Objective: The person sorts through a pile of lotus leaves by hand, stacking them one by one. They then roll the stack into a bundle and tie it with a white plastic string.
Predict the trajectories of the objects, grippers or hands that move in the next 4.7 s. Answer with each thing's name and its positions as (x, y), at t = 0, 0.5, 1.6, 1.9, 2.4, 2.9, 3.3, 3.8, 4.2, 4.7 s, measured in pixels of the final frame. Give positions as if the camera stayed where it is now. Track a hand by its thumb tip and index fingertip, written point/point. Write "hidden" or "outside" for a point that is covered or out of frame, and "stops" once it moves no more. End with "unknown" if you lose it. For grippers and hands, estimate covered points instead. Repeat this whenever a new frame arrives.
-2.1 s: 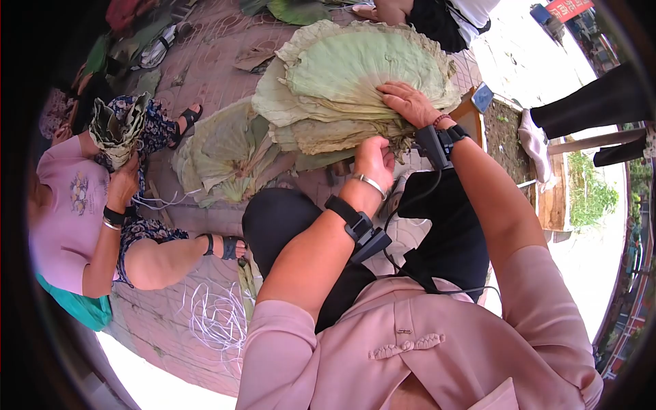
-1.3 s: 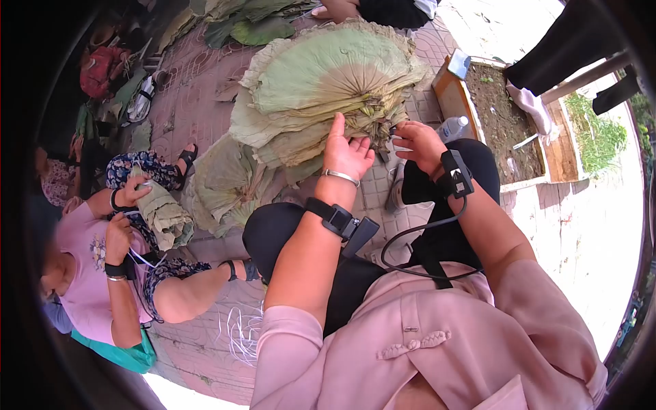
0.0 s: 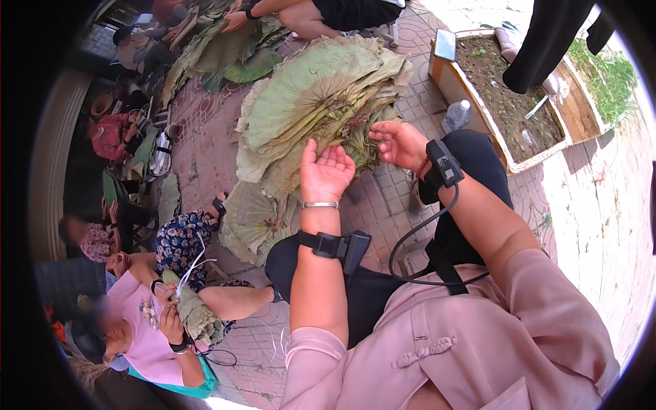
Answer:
stack of flat green lotus leaves: (320, 102) (319, 100) (294, 121) (291, 126) (291, 125) (287, 128) (287, 126) (291, 124) (284, 130) (258, 128)
left hand: (310, 138)/(329, 145) (312, 139)/(329, 144) (332, 142)/(341, 144) (329, 139)/(341, 142) (364, 145)/(370, 148) (347, 141)/(351, 142) (347, 141)/(350, 141) (355, 146)/(344, 142) (336, 145)/(324, 141) (307, 145)/(301, 141)
right hand: (378, 125)/(375, 128) (363, 99)/(356, 110) (345, 96)/(345, 114) (346, 99)/(341, 113) (342, 89)/(339, 100) (339, 86)/(336, 96) (337, 86)/(332, 98) (340, 89)/(337, 99) (330, 74)/(326, 85) (286, 62)/(285, 73)

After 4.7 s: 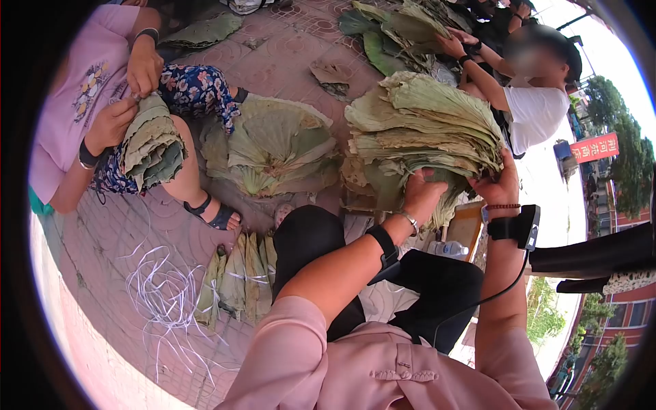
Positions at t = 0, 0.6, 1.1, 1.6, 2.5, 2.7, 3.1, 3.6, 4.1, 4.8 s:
stack of flat green lotus leaves: (425, 128) (435, 109) (396, 83) (352, 63) (295, 86) (297, 78) (291, 88) (299, 71) (278, 139) (278, 142)
left hand: (441, 184)/(430, 172) (418, 155)/(418, 152) (402, 130)/(402, 127) (370, 112)/(347, 102) (313, 120)/(302, 118) (317, 119)/(314, 121) (304, 118)/(304, 118) (272, 108)/(271, 97) (291, 119)/(279, 121) (323, 130)/(323, 127)
right hand: (502, 148)/(483, 142) (519, 126)/(502, 119) (499, 96)/(481, 91) (438, 44)/(423, 43) (342, 57)/(336, 60) (351, 53)/(344, 55) (365, 68)/(353, 71) (357, 86)/(349, 83) (296, 165)/(288, 169) (307, 172)/(302, 179)

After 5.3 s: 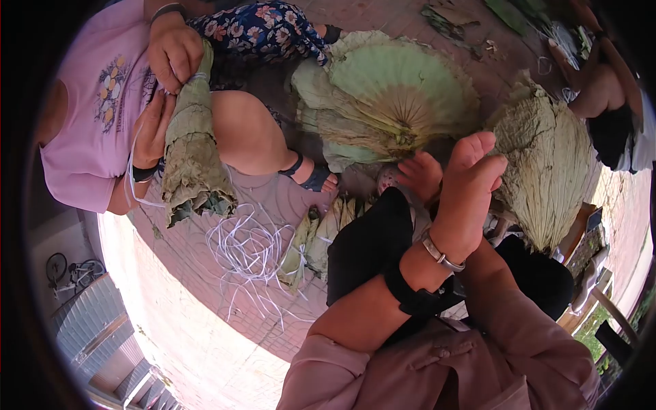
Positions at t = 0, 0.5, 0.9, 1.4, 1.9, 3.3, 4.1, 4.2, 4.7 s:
wrinkled tan lotus leaf: (545, 164) (545, 164) (545, 164) (545, 164) (545, 164) (555, 169) stops
left hand: (498, 159)/(494, 140) (493, 151)/(492, 135) (508, 158)/(507, 140) (557, 194)/(555, 180) (559, 251)/(559, 235) (551, 251)/(570, 237) (556, 245)/(563, 238) (558, 244)/(564, 237) (557, 254)/(573, 240)
right hand: (421, 152)/(414, 154) (408, 132)/(409, 145) (419, 174)/(415, 177) (465, 252)/(461, 249) (557, 260)/(565, 251) (563, 254)/(565, 247) (564, 252)/(558, 249) (564, 252)/(559, 251) (569, 254)/(566, 246)

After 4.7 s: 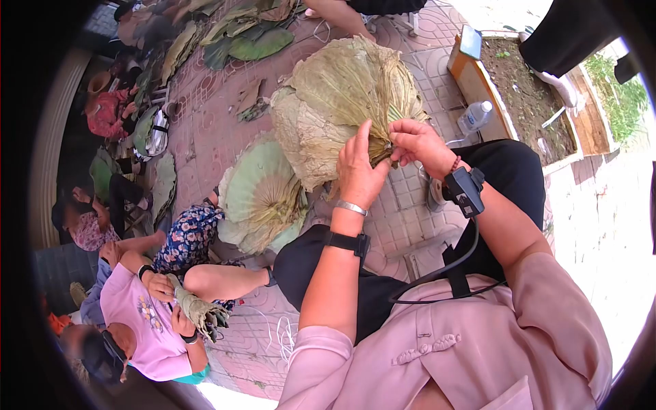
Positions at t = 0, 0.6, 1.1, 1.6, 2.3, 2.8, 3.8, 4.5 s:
left hand: (379, 153)/(372, 129) (352, 136)/(345, 127) (359, 137)/(354, 123) (379, 159)/(377, 137) (381, 161)/(373, 134) (384, 160)/(372, 133) (366, 160)/(368, 137) (363, 154)/(337, 135)
right hand: (394, 135)/(389, 133) (407, 130)/(407, 135) (401, 134)/(403, 139) (402, 137)/(403, 142) (396, 135)/(402, 151) (393, 147)/(402, 159) (392, 125)/(398, 124) (361, 134)/(354, 112)

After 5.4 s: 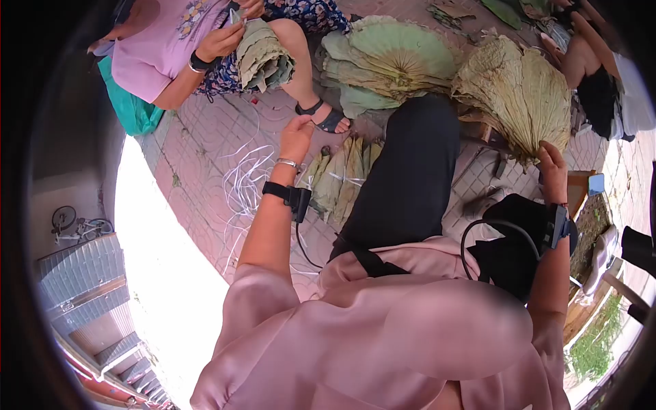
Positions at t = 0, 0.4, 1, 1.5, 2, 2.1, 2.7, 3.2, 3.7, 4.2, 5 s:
rolled bundle of lotus leaves: (351, 179) (351, 179) (349, 175) (347, 178) (331, 178) (331, 167) (557, 195) (575, 186) (570, 205) (565, 200) (564, 199)
white plastic string: (353, 180) (353, 180) (353, 180) (350, 179) (328, 153) (330, 137) (551, 154) (563, 164) (574, 189) (572, 202) (555, 180)
left hand: (312, 125)/(311, 118) (325, 199)/(322, 197) (358, 196)/(342, 184) (339, 188)/(339, 188) (310, 167)/(314, 164) (307, 156)/(313, 153) (514, 148)/(505, 120) (543, 191)/(540, 166) (538, 206)/(539, 176) (529, 207)/(527, 177) (531, 204)/(527, 179)
right hand: (541, 149)/(540, 142) (518, 172)/(513, 169) (500, 176)/(497, 178) (499, 176)/(495, 178) (517, 165)/(509, 161) (514, 165)/(504, 159) (536, 214)/(538, 166) (576, 202)/(579, 189) (573, 192)/(569, 197) (600, 205)/(594, 207) (563, 198)/(566, 197)

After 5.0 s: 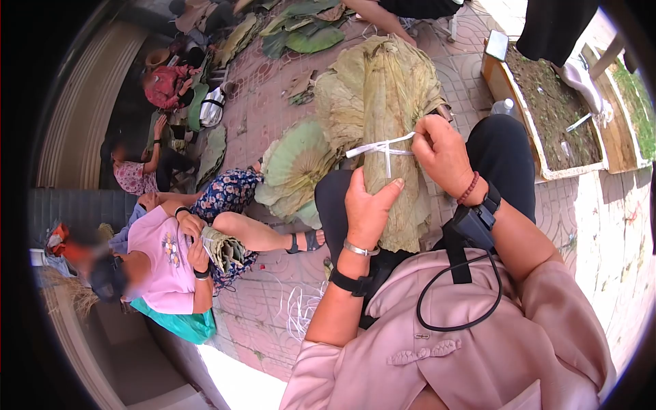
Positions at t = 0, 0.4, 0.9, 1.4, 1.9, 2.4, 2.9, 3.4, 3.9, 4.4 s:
rolled bundle of lotus leaves: (393, 154) (376, 161) (354, 167) (353, 171) (364, 175) (380, 201) (353, 136) (366, 154) (360, 145) (375, 124)
white plastic string: (385, 147) (408, 137) (319, 202) (233, 270) hidden hidden hidden hidden hidden hidden
left hand: (398, 181)/(383, 169) (376, 180)/(375, 163) (355, 175)/(354, 164) (351, 182)/(348, 165) (353, 189)/(365, 169) (352, 181)/(379, 174) (385, 165)/(377, 144) (362, 180)/(369, 158) (364, 184)/(367, 159) (396, 179)/(353, 169)
right hand: (420, 136)/(422, 131) (469, 111)/(466, 109) (529, 51)/(522, 32) (301, 227)/(279, 219) (410, 134)/(386, 115) (427, 151)/(402, 132) (397, 191)/(401, 157) (413, 155)/(403, 142) (409, 162)/(406, 141) (412, 151)/(402, 135)

